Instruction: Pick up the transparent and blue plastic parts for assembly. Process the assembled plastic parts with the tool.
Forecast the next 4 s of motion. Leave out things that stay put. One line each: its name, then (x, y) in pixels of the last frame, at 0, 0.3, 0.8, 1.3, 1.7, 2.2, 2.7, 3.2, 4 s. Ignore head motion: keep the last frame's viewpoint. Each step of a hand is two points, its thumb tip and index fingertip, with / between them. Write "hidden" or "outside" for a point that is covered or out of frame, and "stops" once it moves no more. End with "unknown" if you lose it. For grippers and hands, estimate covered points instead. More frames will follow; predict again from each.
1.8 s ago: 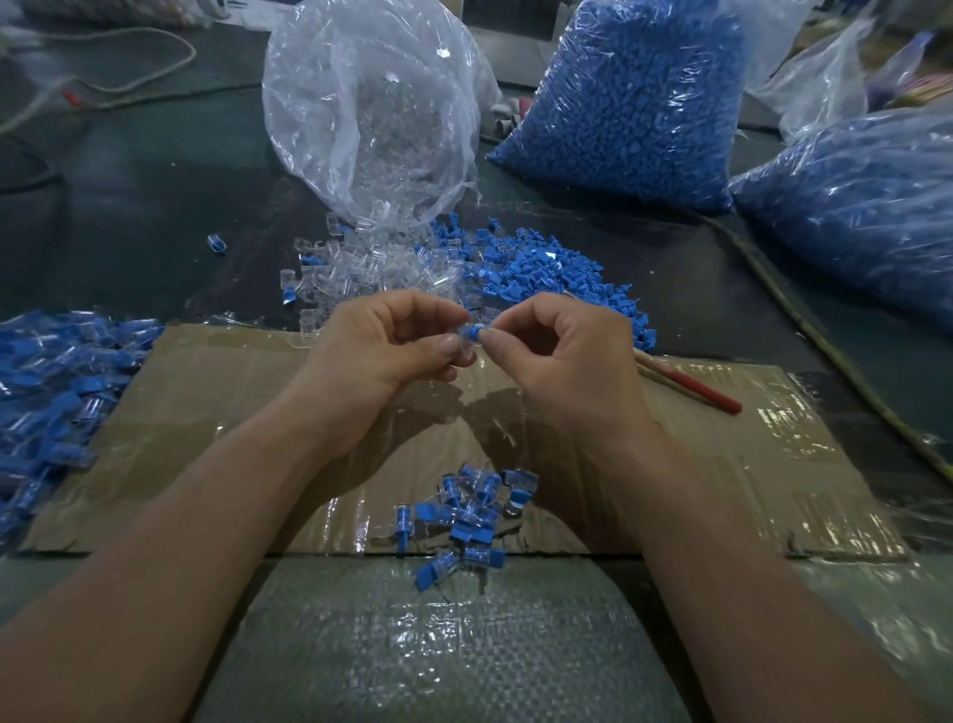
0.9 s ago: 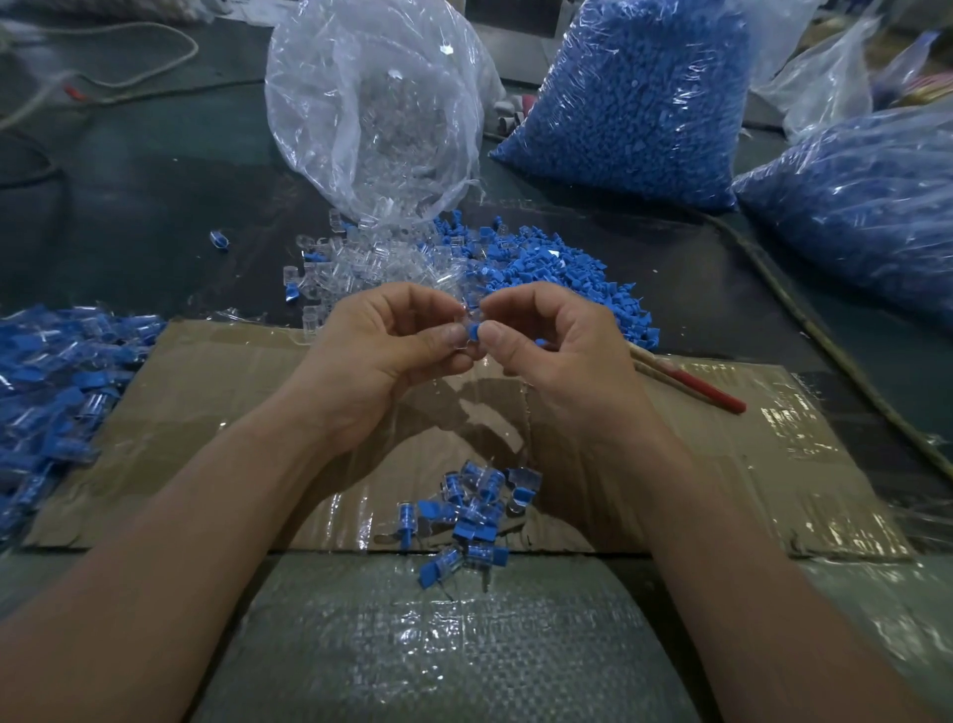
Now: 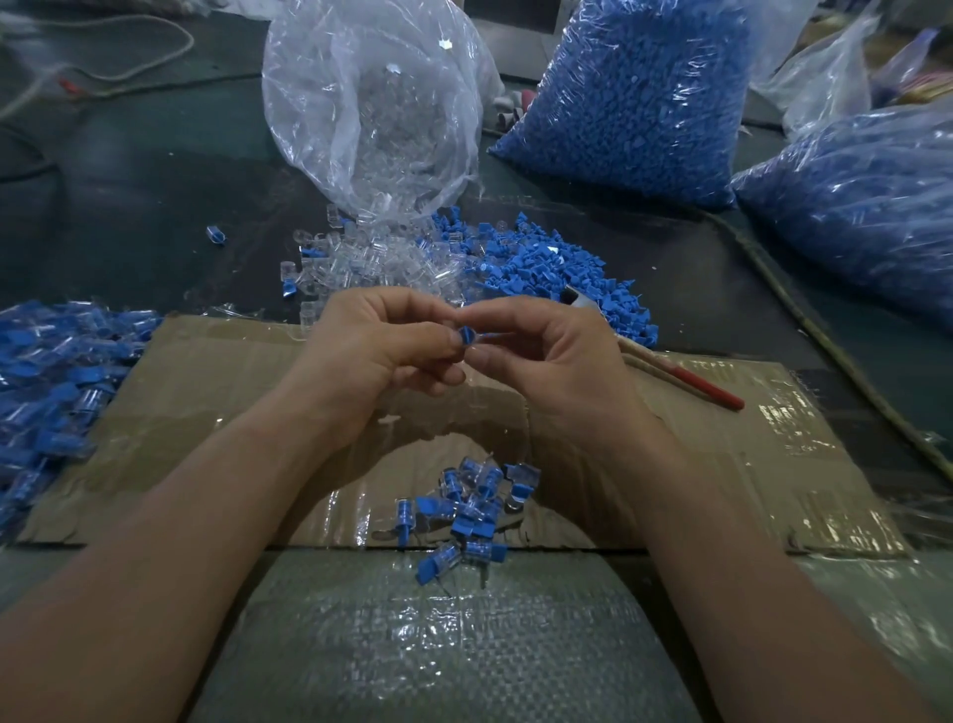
pliers with red and yellow handles: (634, 353) (634, 353) (634, 353) (608, 344) (605, 344) (604, 295) (544, 324) (529, 336) (520, 337)
small blue plastic part: (466, 335) (471, 342) (470, 342) (464, 333) (463, 334) (455, 319) (442, 298) (446, 299) (440, 306)
small transparent plastic part: (457, 335) (462, 340) (461, 341) (455, 333) (454, 334) (447, 325) (442, 308) stops
left hand: (466, 348)/(464, 333) (466, 356)/(464, 338) (463, 355)/(463, 342) (459, 348)/(455, 335) (457, 348)/(453, 335) (447, 338)/(448, 326) (442, 311)/(437, 297) (448, 314)/(444, 300) (451, 312)/(440, 303)
right hand: (459, 360)/(442, 312) (466, 354)/(455, 299) (466, 354)/(456, 297) (585, 357)/(633, 309) (566, 385)/(623, 357) (605, 338)/(601, 315) (547, 353)/(552, 317) (518, 369)/(526, 331) (516, 368)/(511, 350)

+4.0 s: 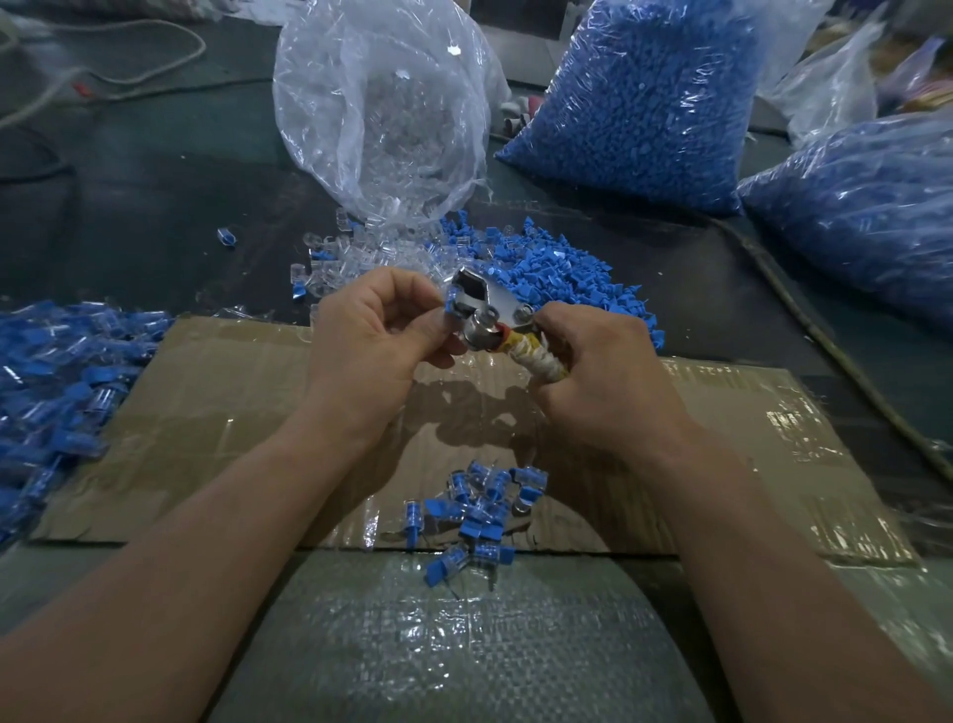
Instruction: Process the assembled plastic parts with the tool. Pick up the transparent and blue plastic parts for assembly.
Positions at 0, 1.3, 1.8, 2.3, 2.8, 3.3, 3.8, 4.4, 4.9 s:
pliers with red and yellow handles: (530, 341) (602, 332) (594, 323) (638, 348) stops
small blue plastic part: (450, 310) (567, 506) stops
small transparent plastic part: (456, 315) (548, 509) stops
small blue plastic part: hidden hidden (503, 339) (503, 339) (495, 341) (475, 346) (462, 345) (446, 344) (477, 328)
left hand: (461, 316)/(451, 308) (515, 415)/(521, 422) (462, 319)/(469, 328) (461, 319)/(469, 328) (460, 320)/(468, 329) (460, 318)/(469, 327) (451, 350)/(461, 318) (434, 331)/(444, 308) (473, 349)/(477, 341)
right hand: (524, 372)/(520, 355) (562, 333)/(613, 312) (536, 324)/(561, 295) (498, 346)/(503, 319) (508, 335)/(503, 340) (504, 336)/(469, 316) (500, 336)/(476, 338) (497, 334)/(475, 288) (487, 326)/(476, 308)

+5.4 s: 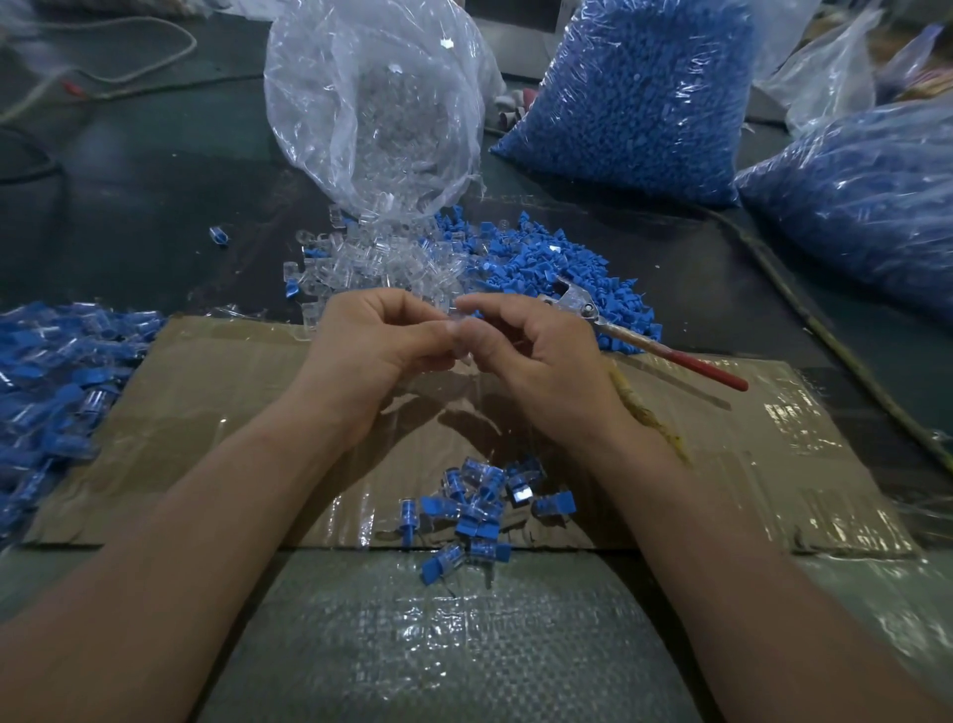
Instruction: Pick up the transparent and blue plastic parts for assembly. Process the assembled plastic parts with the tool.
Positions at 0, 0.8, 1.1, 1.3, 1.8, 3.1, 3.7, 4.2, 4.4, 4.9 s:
pliers with red and yellow handles: (625, 346) (625, 346) (625, 346) (625, 346) (625, 346) (625, 346) (625, 346) (625, 346) (625, 346) (602, 341)
small blue plastic part: (468, 315) (494, 303) (494, 307) (491, 309) (473, 329) (482, 337) (476, 346) (474, 343) (470, 337) (467, 335)
left hand: (467, 333)/(456, 335) (465, 334)/(467, 301) (464, 354)/(462, 313) (453, 349)/(462, 306) (465, 346)/(466, 319) (476, 352)/(483, 337) (467, 357)/(472, 354) (471, 354)/(475, 351) (463, 346)/(467, 346) (460, 343)/(460, 338)
right hand: (456, 319)/(449, 299) (483, 311)/(471, 282) (492, 309)/(477, 276) (482, 322)/(478, 287) (464, 340)/(472, 329) (475, 342)/(476, 304) (465, 357)/(463, 324) (472, 353)/(480, 308) (534, 318)/(550, 280) (549, 391)/(606, 318)

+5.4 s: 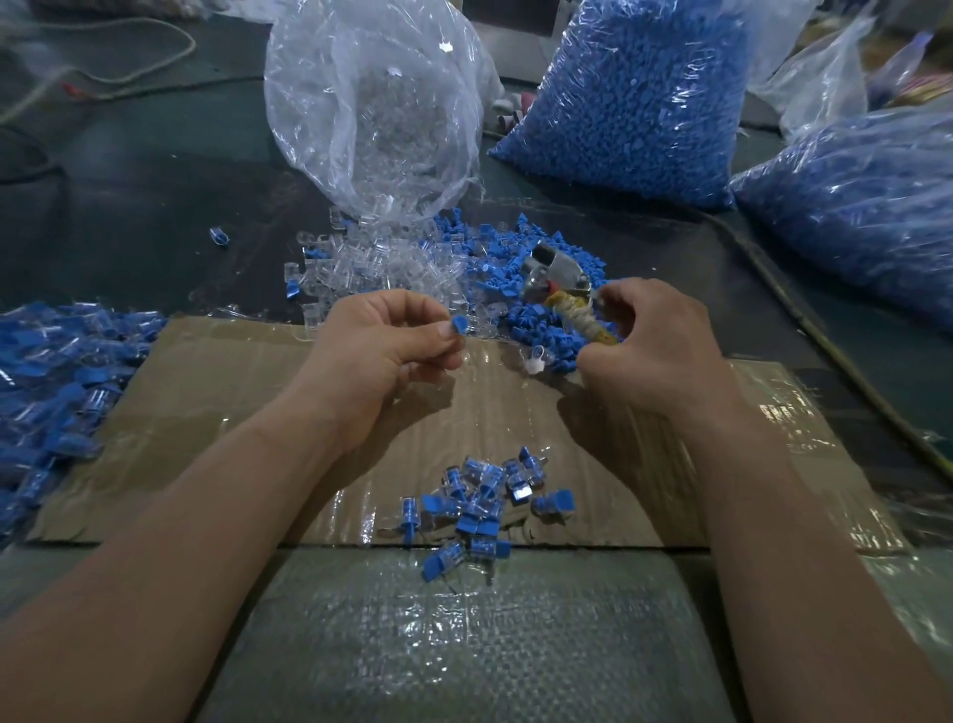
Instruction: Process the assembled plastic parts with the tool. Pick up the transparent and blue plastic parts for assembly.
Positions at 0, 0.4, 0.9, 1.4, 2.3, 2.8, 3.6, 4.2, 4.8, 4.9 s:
pliers with red and yellow handles: (587, 312) (552, 321) (529, 335) (530, 339) (546, 320) (583, 319) (596, 331) (645, 355) stops
small blue plastic part: (460, 322) (450, 302) (452, 300) (453, 306) (460, 319) (516, 452) (527, 460) stops
small transparent plastic part: (454, 328) (448, 312) (455, 309) (459, 314) (456, 326) (521, 467) (535, 471) stops
left hand: (455, 336)/(454, 328) (447, 311)/(443, 301) (448, 312)/(452, 300) (452, 316)/(456, 305) (451, 329)/(455, 318) (511, 439)/(515, 427) (425, 337)/(431, 296) (432, 343)/(433, 334) stops
right hand: (583, 347)/(588, 304) (556, 346)/(543, 315) (519, 364)/(516, 320) (515, 363)/(527, 352) (540, 340)/(538, 317) (531, 336)/(584, 328) (557, 316)/(582, 316) (504, 326)/(506, 312) (534, 332)/(510, 319) (532, 338)/(508, 324)

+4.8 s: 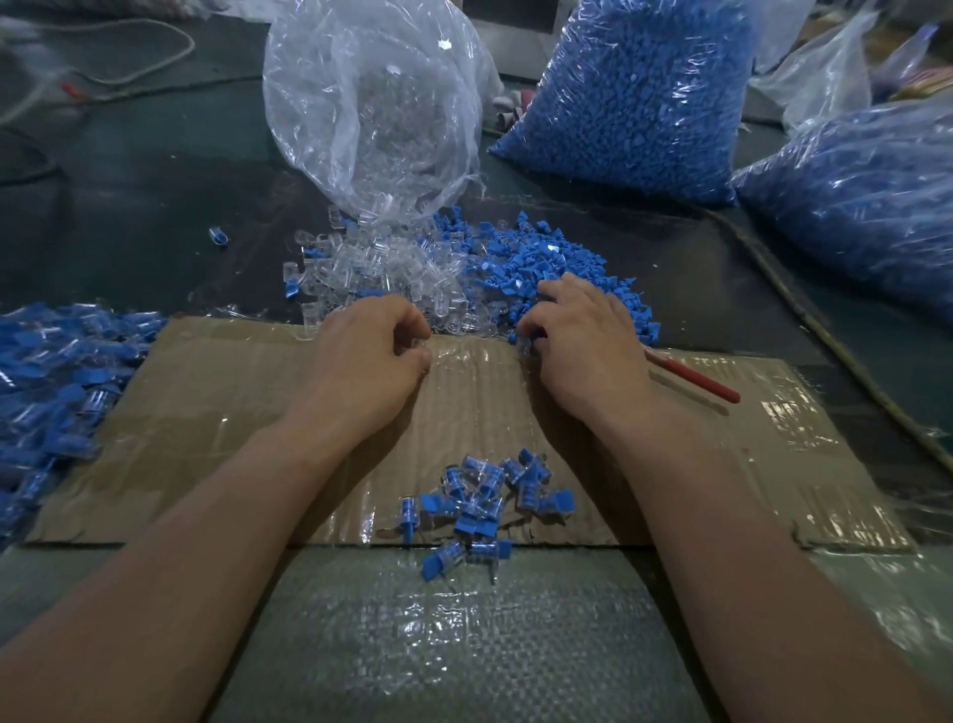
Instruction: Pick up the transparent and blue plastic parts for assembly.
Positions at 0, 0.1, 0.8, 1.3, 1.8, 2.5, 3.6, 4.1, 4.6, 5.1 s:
small blue plastic part: hidden hidden hidden (508, 311) (476, 324) (471, 334) hidden (478, 341) (474, 343) (482, 336)
small transparent plastic part: (420, 343) (421, 343) (451, 333) (456, 327) (461, 330) (466, 346) (472, 331) (471, 341) stops
left hand: (432, 343)/(432, 334) (432, 342)/(432, 333) (445, 330)/(458, 315) (448, 339)/(456, 315) (450, 342)/(464, 317) (464, 350)/(470, 325) (469, 349)/(486, 339) (477, 360)/(482, 343) (470, 357)/(468, 342) (467, 363)/(474, 338)
right hand: (535, 330)/(510, 317) (533, 336)/(508, 322) (501, 342)/(485, 331) (518, 307)/(501, 289) (479, 336)/(465, 312) (462, 350)/(471, 332) (474, 345)/(471, 308) (470, 350)/(473, 312) (471, 354)/(464, 312) (485, 341)/(477, 306)

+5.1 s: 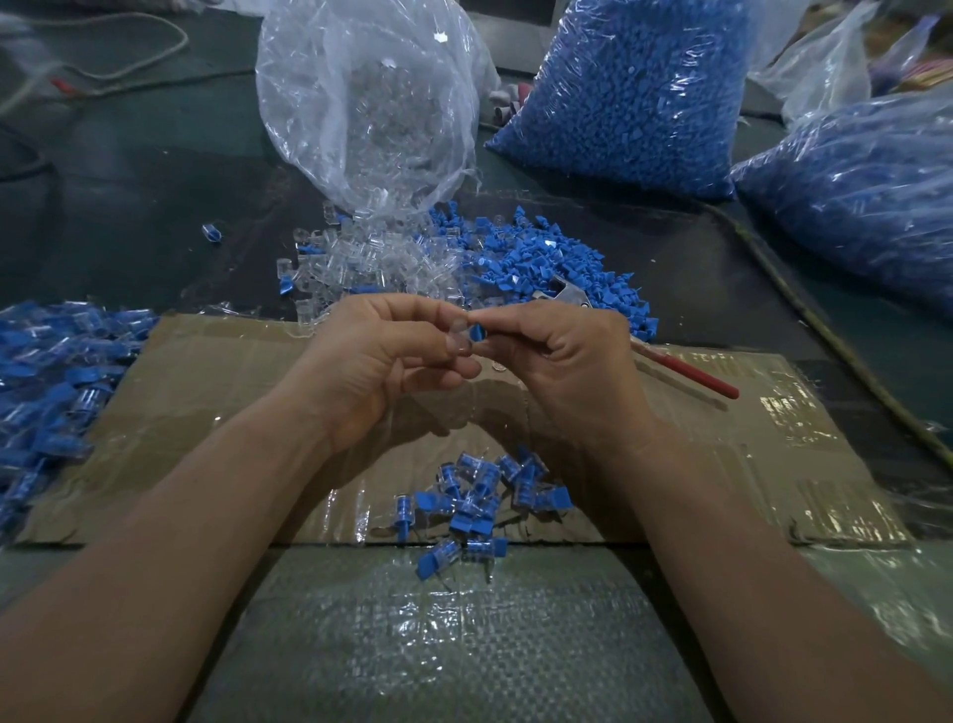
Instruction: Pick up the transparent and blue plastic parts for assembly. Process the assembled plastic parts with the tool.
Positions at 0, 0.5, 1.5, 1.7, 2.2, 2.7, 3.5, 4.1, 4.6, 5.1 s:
pliers with red and yellow handles: (637, 347) (637, 347) (592, 338) (589, 338) (560, 309) (525, 327) (522, 335) (518, 336) (511, 336) (519, 333)
small blue plastic part: (476, 332) (469, 344) (461, 328) (457, 322) (441, 302) (440, 291) (445, 300) stops
small transparent plastic part: (460, 338) (461, 343) (453, 329) (451, 328) (440, 311) (443, 302) (451, 306) (448, 307) stops
left hand: (462, 359)/(468, 334) (464, 360)/(463, 344) (455, 340)/(452, 330) (451, 337)/(451, 330) (437, 317)/(432, 306) (441, 305)/(434, 294) (445, 311)/(441, 303) (442, 312)/(442, 304) (431, 310)/(434, 307) (432, 308)/(432, 302)
right hand: (480, 337)/(471, 301) (471, 349)/(461, 313) (552, 382)/(605, 334) (555, 378)/(602, 338) (570, 345)/(562, 306) (531, 356)/(520, 313) (507, 359)/(527, 350) (502, 358)/(513, 347) (489, 358)/(505, 348) (508, 358)/(512, 330)

